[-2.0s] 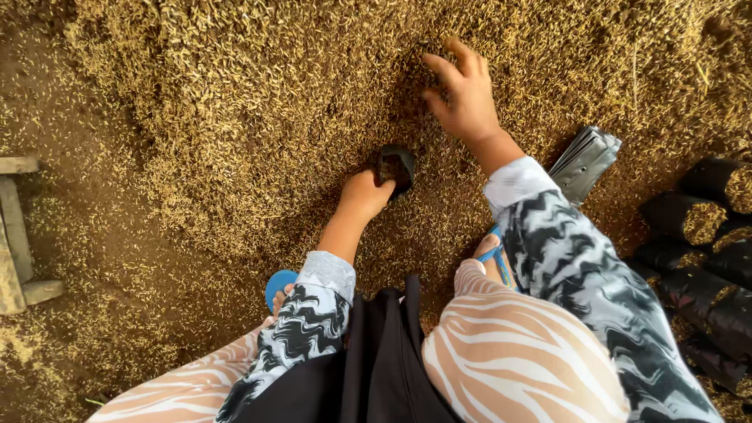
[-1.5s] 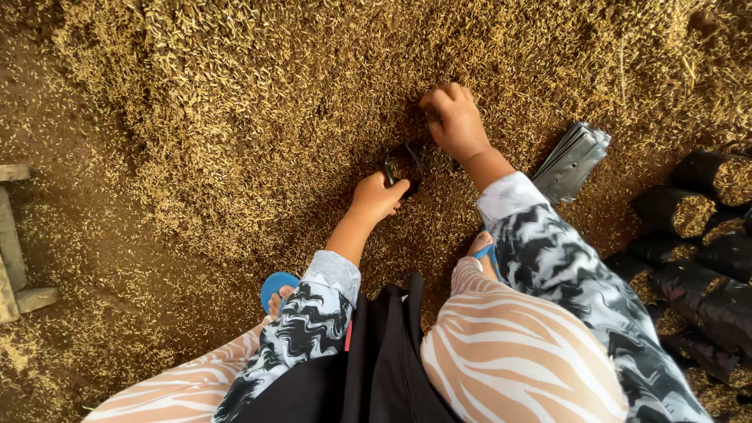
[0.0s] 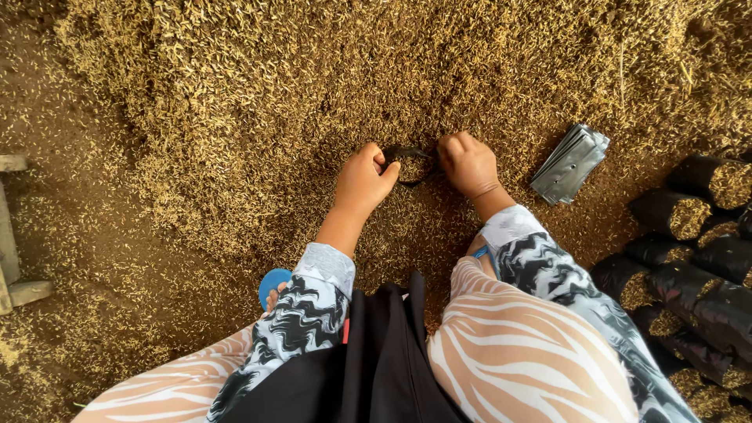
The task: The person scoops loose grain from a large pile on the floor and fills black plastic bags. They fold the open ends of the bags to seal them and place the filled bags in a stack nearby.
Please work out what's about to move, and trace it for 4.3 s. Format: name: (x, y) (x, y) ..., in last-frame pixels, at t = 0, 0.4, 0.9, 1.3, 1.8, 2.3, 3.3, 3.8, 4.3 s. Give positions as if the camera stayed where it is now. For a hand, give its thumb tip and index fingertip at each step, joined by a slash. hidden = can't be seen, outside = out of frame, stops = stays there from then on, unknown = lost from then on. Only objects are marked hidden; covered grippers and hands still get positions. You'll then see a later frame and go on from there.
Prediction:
black plastic bag with grain: (408, 166) (407, 167) (424, 166) (418, 169) (412, 169) (410, 168) (409, 168) (391, 172) (391, 171)
left hand: (397, 166)/(380, 167) (392, 160)/(388, 160) (401, 164)/(398, 166) (406, 171)/(399, 167) (394, 169)/(388, 174) (404, 159)/(403, 146) (399, 163)/(374, 166) (376, 182)/(378, 186) (369, 185)/(372, 190)
right hand: (441, 149)/(442, 142) (425, 165)/(420, 155) (416, 198)/(403, 173) (425, 194)/(418, 176) (424, 181)/(436, 172) (417, 198)/(415, 177) (459, 163)/(474, 150) (427, 127)/(437, 95) (417, 153)/(419, 144)

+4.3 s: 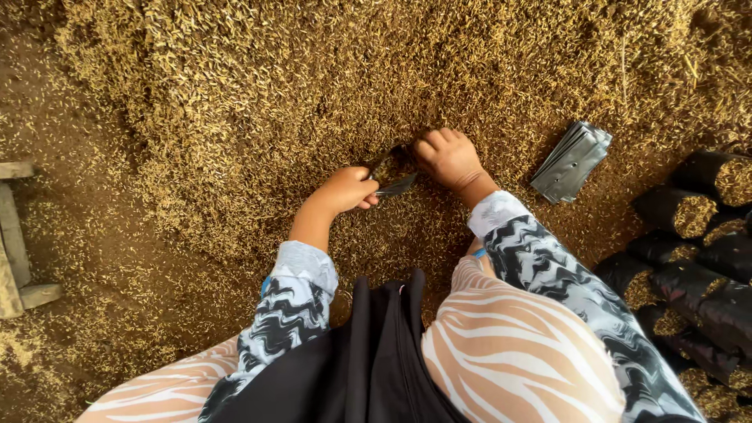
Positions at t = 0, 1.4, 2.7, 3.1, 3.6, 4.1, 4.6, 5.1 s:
black plastic bag with grain: (394, 172) (413, 173) (410, 176) (406, 173) (408, 174) (392, 148) (416, 170) (418, 170)
left hand: (371, 185)/(375, 190) (403, 181)/(389, 193) (401, 191)/(394, 199) (399, 191)/(393, 193) (393, 166)/(385, 173) (369, 150)/(366, 158) (398, 172)/(385, 175) (402, 168)/(396, 169)
right hand: (420, 155)/(422, 145) (467, 67)/(475, 43) (430, 205)/(413, 186) (428, 211)/(408, 178) (453, 143)/(471, 113) (410, 186)/(411, 177) (447, 143)/(441, 147) (407, 217)/(414, 176)

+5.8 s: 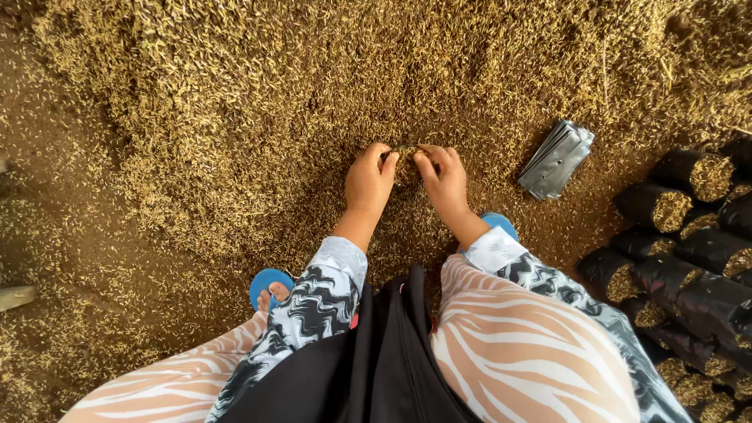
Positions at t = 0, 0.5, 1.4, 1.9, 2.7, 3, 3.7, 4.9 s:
black plastic bag with grain: (405, 162) (407, 159) (405, 161) (405, 161) (401, 166) (402, 171) (418, 145) (699, 182)
left hand: (396, 154)/(388, 151) (393, 168)/(378, 155) (383, 162)/(374, 157) (389, 165)/(373, 167) (383, 168)/(377, 171) (387, 165)/(381, 163) (393, 155)/(376, 163) (513, 163)/(512, 159)
right hand: (418, 158)/(423, 148) (413, 171)/(431, 153) (428, 148)/(421, 136) (435, 139)/(437, 132) (393, 213)/(395, 171) (411, 192)/(403, 168) (406, 156)/(426, 134) (592, 193)/(631, 166)

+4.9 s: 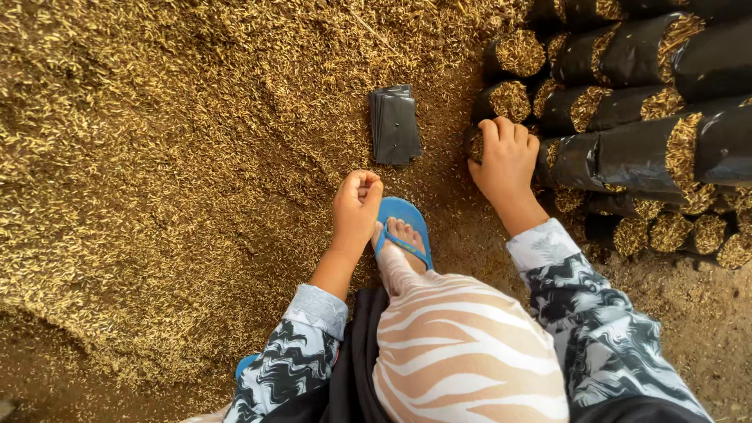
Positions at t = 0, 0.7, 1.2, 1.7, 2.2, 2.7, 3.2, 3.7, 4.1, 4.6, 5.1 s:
black plastic bag with grain: (488, 143) (496, 157) stops
empty black plastic bag: (397, 128) (397, 128) (397, 128) (397, 128) (410, 119) (390, 138) (388, 155) (372, 148) (372, 150) (351, 149) (315, 178)
flat black plastic bag: hidden hidden hidden hidden hidden hidden hidden hidden (389, 138) (392, 128) (406, 144)
left hand: (379, 184)/(377, 181) (379, 182)/(378, 178) (385, 180)/(384, 176) (384, 181)/(383, 177) (387, 182)/(387, 179) (385, 144)/(381, 147) (375, 149)/(377, 159) (366, 150)/(368, 153) (363, 153)/(360, 154) (344, 150)/(346, 156) (317, 171)/(318, 175)
right hand: (471, 161)/(481, 122) (450, 175)/(459, 149) (456, 120)/(507, 84) (445, 124)/(457, 105) (407, 136)/(413, 134) (395, 155)/(398, 152) (419, 131)/(406, 124) (388, 147)/(382, 146) (388, 141)/(388, 140) (387, 140)/(400, 121) (340, 157)/(342, 150)

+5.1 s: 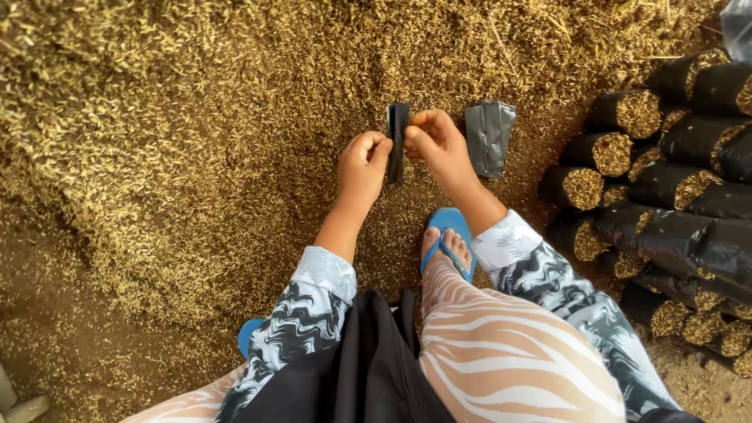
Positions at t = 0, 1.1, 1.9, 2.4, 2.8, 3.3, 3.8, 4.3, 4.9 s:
empty black plastic bag: (397, 141) (363, 138) (396, 151) (385, 142) (386, 137) (374, 132) (378, 138) (381, 142) (382, 145)
left hand: (387, 140)/(385, 145) (356, 145)/(351, 144) (372, 151)/(358, 147) (352, 145)/(351, 145) (351, 144)/(352, 144) (340, 135)/(337, 141) (348, 136)/(344, 143) (347, 138)/(344, 144) (352, 142)/(347, 143)
right hand: (414, 132)/(417, 126) (377, 155)/(390, 131) (422, 144)/(411, 124) (413, 128)/(424, 121) (435, 95)/(451, 91) (390, 145)/(406, 145) (392, 141)/(409, 142) (401, 144)/(406, 148) (391, 152)/(391, 147)

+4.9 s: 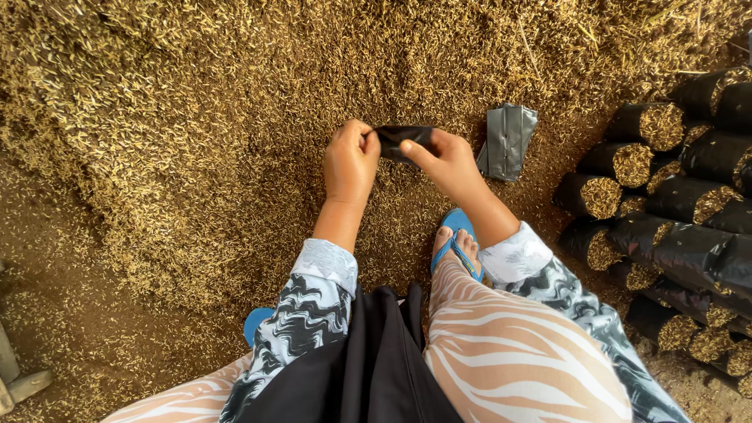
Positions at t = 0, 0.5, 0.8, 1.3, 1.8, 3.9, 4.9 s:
empty black plastic bag: (403, 141) (409, 133) (396, 159) (390, 162) (384, 173) (332, 187) (324, 195)
left hand: (372, 136)/(367, 137) (372, 156)/(377, 147) (378, 127)/(365, 142) (369, 152)/(365, 154) (389, 183)/(368, 161) (311, 172)/(307, 172) (303, 179)/(299, 179)
right hand: (410, 149)/(410, 144) (409, 129)/(404, 142) (383, 184)/(375, 170) (405, 164)/(379, 150) (386, 158)/(361, 165) unknown

